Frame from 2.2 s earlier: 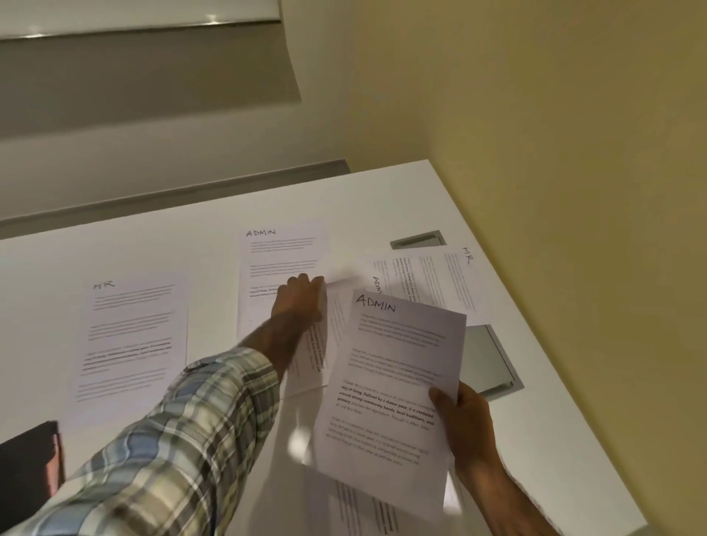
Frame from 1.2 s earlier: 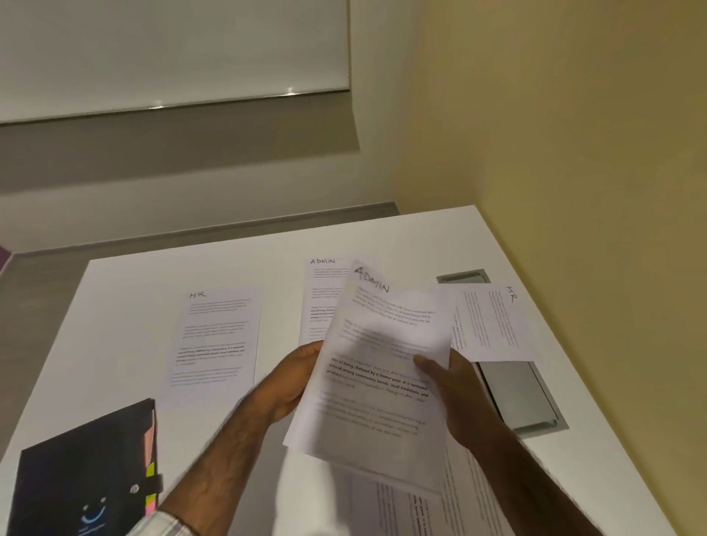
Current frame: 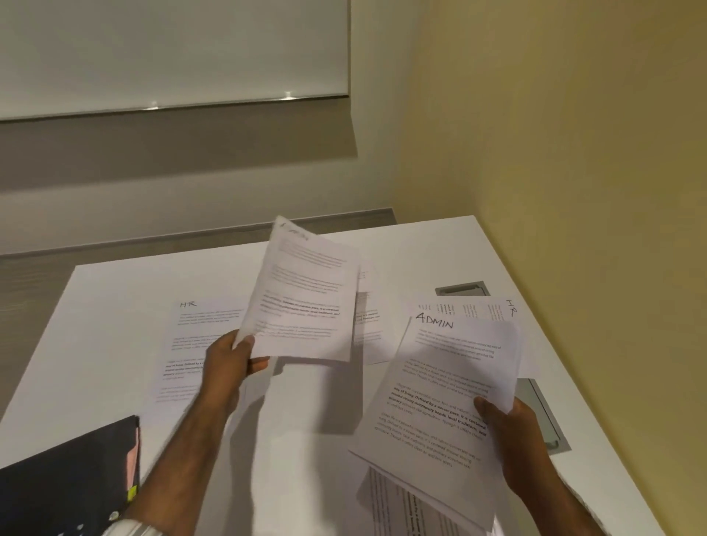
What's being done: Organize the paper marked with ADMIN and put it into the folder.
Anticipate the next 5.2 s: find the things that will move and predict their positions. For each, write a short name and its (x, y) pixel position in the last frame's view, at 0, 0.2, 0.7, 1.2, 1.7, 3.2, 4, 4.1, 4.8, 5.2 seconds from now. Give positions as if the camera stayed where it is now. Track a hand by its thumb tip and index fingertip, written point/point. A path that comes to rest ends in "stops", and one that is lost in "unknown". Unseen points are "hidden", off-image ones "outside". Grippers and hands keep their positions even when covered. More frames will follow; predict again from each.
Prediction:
white paper marked ADMIN: (440, 411) (429, 414) (419, 347) (327, 328) hidden hidden hidden hidden hidden hidden
white paper marked ADMIN: (304, 296) (312, 332) (378, 454) (336, 457) (344, 443) (343, 464) (233, 478) (216, 494) (227, 514) (232, 516)
left hand: (249, 339)/(255, 332) (243, 384)/(252, 373) (302, 511)/outside (279, 466)/(291, 452) (282, 489)/(286, 471) (298, 495)/(301, 478) (145, 506)/(159, 484) (87, 520)/(129, 500) outside/(88, 513) outside/(93, 512)
right hand: (479, 404)/(474, 395) (464, 406)/(459, 400) (415, 445)/(409, 418) (410, 437)/(382, 422) (378, 469)/(376, 448) (394, 470)/(380, 446) (297, 498)/(291, 498) (273, 510)/(263, 508) outside outside

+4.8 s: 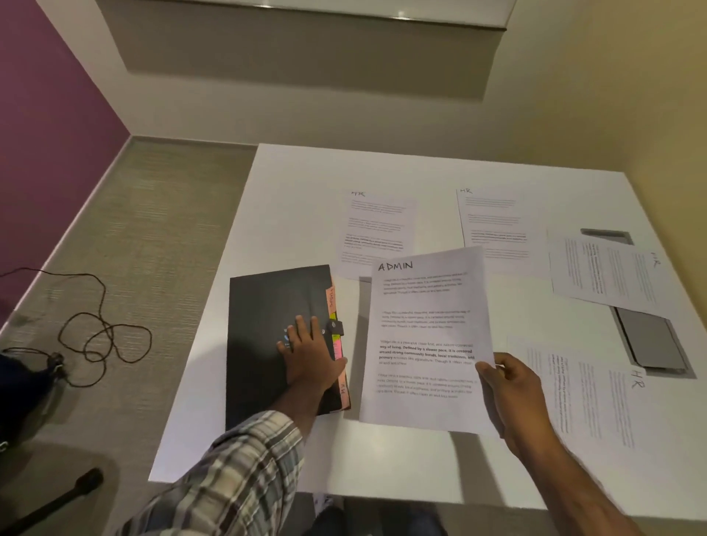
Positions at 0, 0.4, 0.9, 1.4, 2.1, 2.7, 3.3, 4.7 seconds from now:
white paper marked ADMIN: (428, 340) (430, 342) (432, 342) (433, 343) (433, 340) (414, 330) (367, 308) hidden
black expanding folder with smiley: (282, 345) (282, 345) (282, 345) (282, 345) (279, 337) (277, 337) (276, 330) (274, 322)
left hand: (347, 359)/(312, 318) (340, 344)/(312, 320) (335, 337)/(314, 313) (333, 336)/(314, 329) (333, 339)/(324, 300) (325, 327)/(323, 301) (313, 323)/(310, 316) (313, 312)/(298, 284)
right hand: (482, 366)/(475, 365) (482, 369)/(476, 368) (483, 370)/(478, 368) (485, 373)/(479, 371) (480, 369)/(476, 367) (460, 356)/(454, 356) (410, 328)/(401, 331) (314, 338)/(307, 346)

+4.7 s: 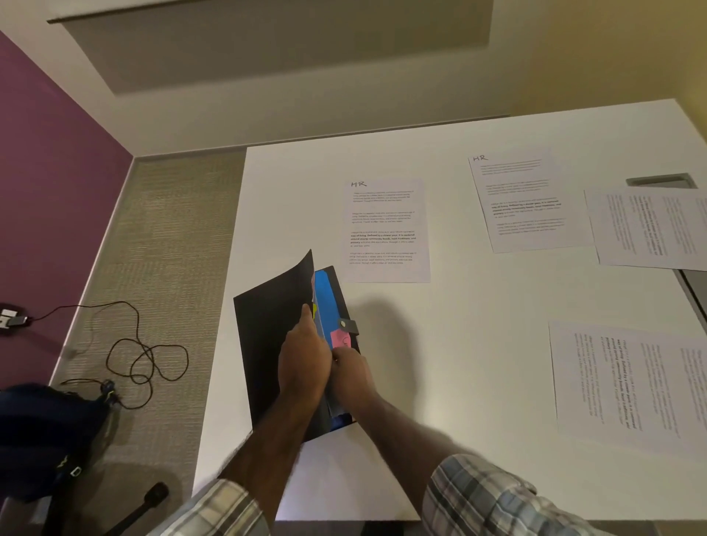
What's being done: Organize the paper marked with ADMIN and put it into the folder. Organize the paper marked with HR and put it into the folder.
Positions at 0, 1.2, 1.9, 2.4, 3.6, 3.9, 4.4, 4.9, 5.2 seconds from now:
white paper marked HR: (635, 385) (635, 385) (635, 385) (647, 390) (661, 370) (631, 351) (541, 303) (500, 289) (506, 297)
white paper marked HR: (386, 230) (386, 230) (386, 230) (386, 230) (386, 230) (386, 230) (385, 233) (404, 274) (407, 275)
black expanding folder with smiley: (285, 345) (291, 360) (292, 352) stops
left hand: (323, 332)/(302, 303) (339, 351)/(332, 331) (502, 388)/(499, 338) (615, 423)/(622, 374) (626, 344)/(592, 337) (578, 325)/(569, 343) (420, 275)/(386, 257) (444, 344)/(425, 329) (407, 281)/(360, 264)
right hand: (329, 357)/(324, 367) (456, 386)/(453, 405) (618, 442)/(649, 428) outside outside (700, 352)/(690, 346) (591, 296)/(614, 309) (538, 288)/(537, 288) (547, 292)/(544, 291)

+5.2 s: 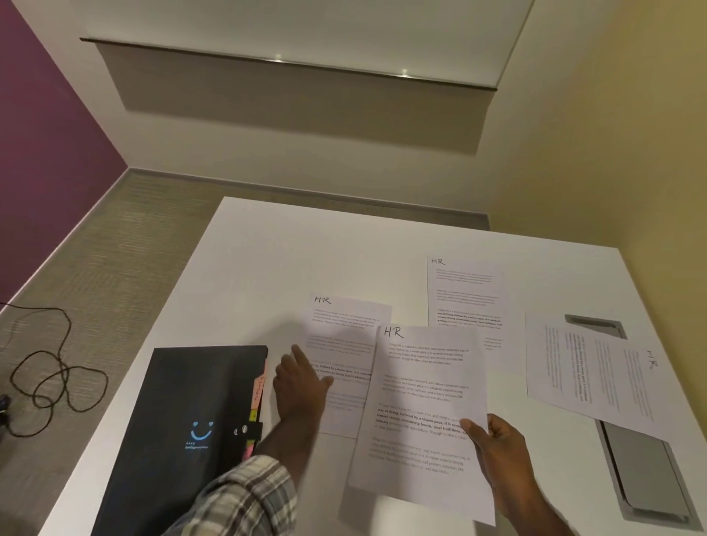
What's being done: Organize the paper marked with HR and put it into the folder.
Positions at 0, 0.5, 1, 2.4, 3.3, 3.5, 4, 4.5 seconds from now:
white paper marked HR: (425, 418) (441, 426) (434, 407) (454, 398) (467, 395) (461, 400) (454, 404) (477, 415)
white paper marked HR: (342, 362) (339, 361) (348, 364) (410, 351) hidden hidden hidden hidden
white paper marked HR: (594, 374) (594, 374) (594, 374) (594, 374) (594, 374) (594, 374) (571, 390) (559, 392)
left hand: (334, 375)/(292, 346) (330, 379)/(292, 361) (325, 374)/(326, 365) (422, 411)/(418, 390) (452, 386)/(443, 384) (438, 391)/(440, 387) (439, 388)/(434, 381) (459, 399)/(459, 392)
right hand: (463, 424)/(461, 422) (480, 440)/(477, 436) (473, 424)/(469, 418) (488, 411)/(488, 394) (512, 413)/(502, 407) (532, 393)/(539, 386) (530, 469)/(535, 432) (577, 418)/(594, 436)

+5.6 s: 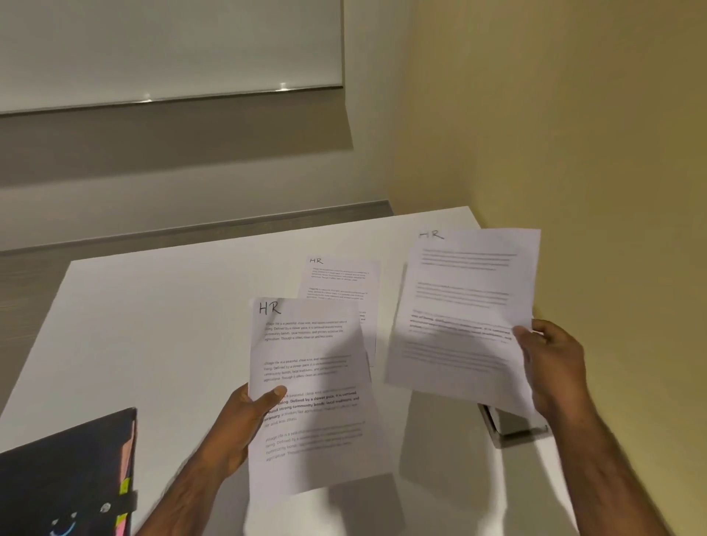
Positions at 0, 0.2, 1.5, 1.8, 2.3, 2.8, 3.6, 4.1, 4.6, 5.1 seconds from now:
white paper marked HR: (466, 318) (411, 345) (445, 391) (442, 392) (444, 381) (433, 367) hidden hidden hidden hidden
white paper marked HR: (342, 287) (342, 287) (332, 308) (332, 308) (331, 350) (353, 427) (357, 407) (359, 453) (360, 452) (314, 469)
left hand: (292, 385)/(293, 378) (292, 374)/(307, 373) (320, 341)/(290, 334) (299, 344)/(299, 343) (274, 396)/(280, 383) (306, 421)/(314, 438) (316, 436)/(311, 409) (317, 458)/(316, 432) (322, 459)/(315, 430) (272, 474)/(279, 459)
right hand: (515, 328)/(513, 324) (465, 352)/(461, 357) (487, 395)/(475, 385) (487, 398)/(477, 389) (476, 394)/(463, 386) (437, 403)/(422, 389) (396, 419)/(388, 400) (415, 441)/(394, 422) (410, 437)/(397, 415) (367, 470)/(355, 459)

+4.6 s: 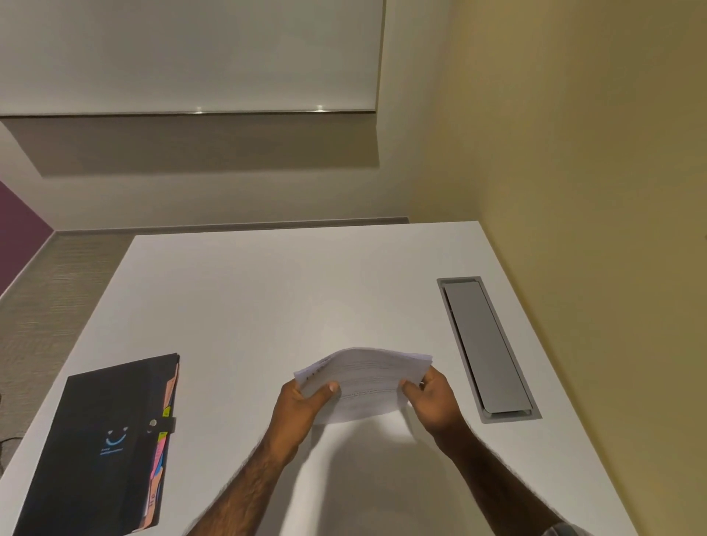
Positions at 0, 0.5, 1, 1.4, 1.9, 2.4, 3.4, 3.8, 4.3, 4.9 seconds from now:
white paper marked HR: (365, 384) (329, 388) (251, 424) (202, 471) (208, 479) (220, 482) (159, 413) (140, 419) stops
black expanding folder with smiley: (103, 444) (103, 444) (103, 444) (141, 439) (144, 439) (141, 439) (128, 437) (128, 434) (125, 434) (139, 438)
left hand: (334, 385)/(331, 364) (295, 389)/(301, 383) (138, 492)/(114, 466) (148, 486)/(118, 448) (158, 476)/(122, 444) (144, 482)/(148, 443) (115, 456)/(107, 440) (117, 450)/(108, 436) (114, 447)/(103, 436) (120, 437)/(113, 427)
right hand: (405, 382)/(397, 364) (368, 402)/(360, 392) (288, 420)/(286, 413) (237, 475)/(234, 466) (247, 486)/(240, 482) (256, 488)/(253, 482) (195, 417)/(193, 412) (166, 419)/(160, 420) (171, 408)/(170, 412) (134, 423)/(136, 428)

